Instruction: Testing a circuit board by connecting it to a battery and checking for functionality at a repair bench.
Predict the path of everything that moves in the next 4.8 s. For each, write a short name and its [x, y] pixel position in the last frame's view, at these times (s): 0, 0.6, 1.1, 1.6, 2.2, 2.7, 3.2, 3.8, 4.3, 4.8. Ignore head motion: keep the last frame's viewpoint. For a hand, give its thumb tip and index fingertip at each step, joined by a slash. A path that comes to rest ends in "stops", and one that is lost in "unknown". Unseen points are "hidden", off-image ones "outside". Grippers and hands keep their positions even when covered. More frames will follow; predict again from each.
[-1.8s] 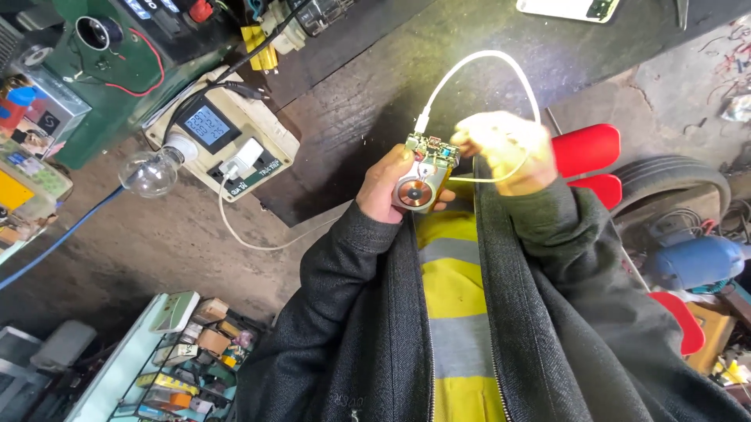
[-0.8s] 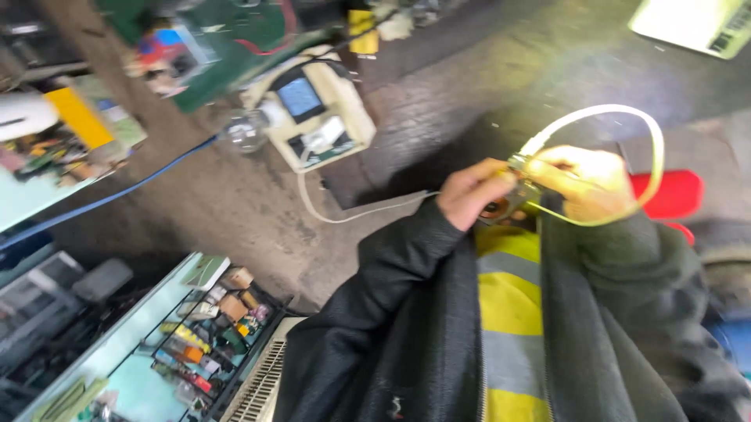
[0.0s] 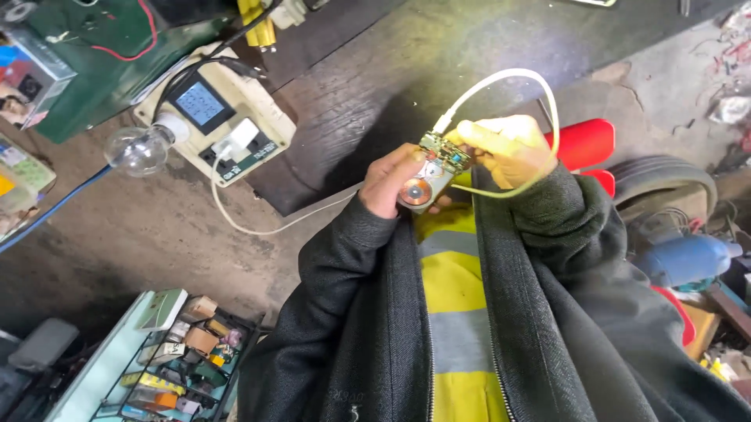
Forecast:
white USB charging cable: [554, 117] [542, 110] [549, 108] [558, 96] [558, 95] [566, 101] [550, 105] [563, 110] [568, 102] [565, 101]
left hand: [431, 157]/[439, 162] [420, 155]/[440, 152] [422, 157]/[436, 152] [423, 151]/[437, 146] [422, 152]/[437, 146] [424, 153]/[438, 148] [425, 155]/[439, 148] [441, 155]/[452, 147] [433, 154]/[447, 147] [431, 155]/[444, 149]
right hand: [448, 126]/[451, 137] [462, 152]/[452, 129] [462, 156]/[455, 135] [468, 150]/[461, 123] [469, 150]/[463, 123] [470, 161]/[460, 124] [472, 148]/[457, 124] [462, 162]/[455, 127] [472, 161]/[456, 131] [468, 160]/[453, 132]

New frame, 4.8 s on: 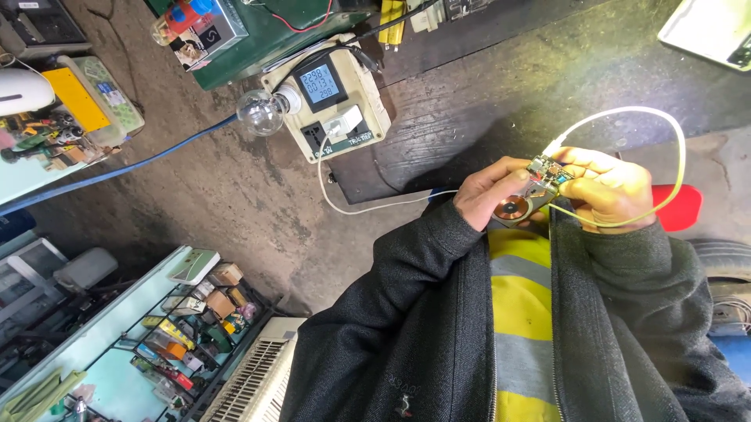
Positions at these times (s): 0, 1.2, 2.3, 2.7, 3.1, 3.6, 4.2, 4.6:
white USB charging cable: [683, 152] [678, 154] [641, 164] [639, 166] [636, 166] [636, 165] [660, 152] [660, 151]
right hand: [559, 190]/[549, 159] [570, 176]/[557, 190] [552, 184]/[554, 159] [551, 186]/[555, 157] [550, 187]/[554, 160] [548, 186]/[551, 159] [557, 184]/[554, 156] [556, 184]/[552, 156]

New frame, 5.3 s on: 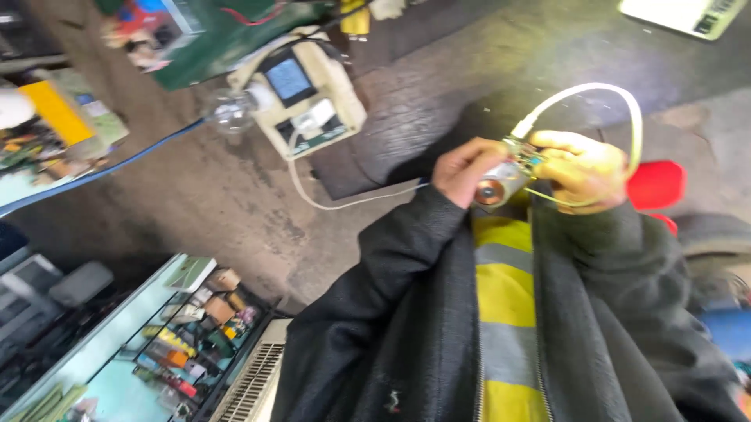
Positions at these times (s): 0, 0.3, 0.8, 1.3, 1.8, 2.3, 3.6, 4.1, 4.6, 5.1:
battery pack with circuit board and copper coil: [506, 176] [509, 174] [508, 175] [506, 175] [507, 170] [457, 168] [452, 169] [455, 166] stops
white USB charging cable: [637, 127] [642, 126] [640, 128] [642, 123] [647, 101] [579, 89] [574, 79] [581, 74] stops
left hand: [502, 153]/[506, 154] [504, 153]/[510, 157] [503, 153]/[510, 158] [502, 152]/[509, 157] [500, 149]/[506, 151] [440, 149]/[444, 148] [434, 150]/[439, 148] [435, 146]/[441, 144] stops
right hand: [544, 163]/[543, 176] [540, 167]/[534, 139] [539, 167]/[533, 141] [536, 167]/[531, 139] [536, 160]/[535, 127] [501, 154]/[496, 119] [490, 156]/[482, 123] [499, 143]/[489, 124] [498, 142]/[488, 126] [494, 141]/[485, 133]

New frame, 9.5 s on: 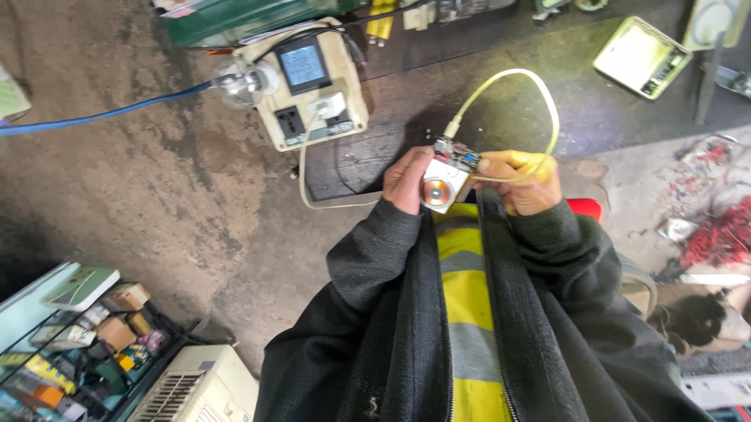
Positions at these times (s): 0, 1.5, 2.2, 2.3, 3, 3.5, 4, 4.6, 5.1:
right hand: [477, 163]/[477, 155] [478, 159]/[477, 151] [478, 158]/[478, 147] [478, 158]/[480, 148] [480, 161]/[481, 152] [481, 156]/[484, 147] [484, 155]/[487, 149] [491, 155]/[486, 147] [483, 164]/[483, 154]

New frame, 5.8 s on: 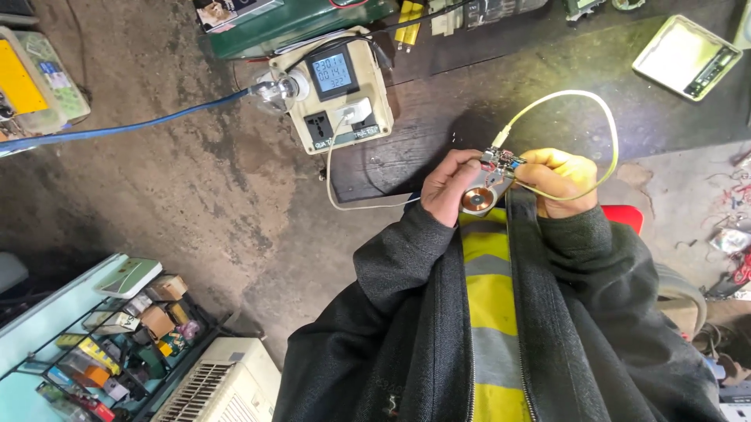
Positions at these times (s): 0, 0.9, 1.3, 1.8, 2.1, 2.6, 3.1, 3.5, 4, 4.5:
white USB charging cable: [614, 134] [636, 117] [629, 104] [624, 102] [623, 103] [621, 108] [619, 114] [619, 121] [613, 128] [619, 128]

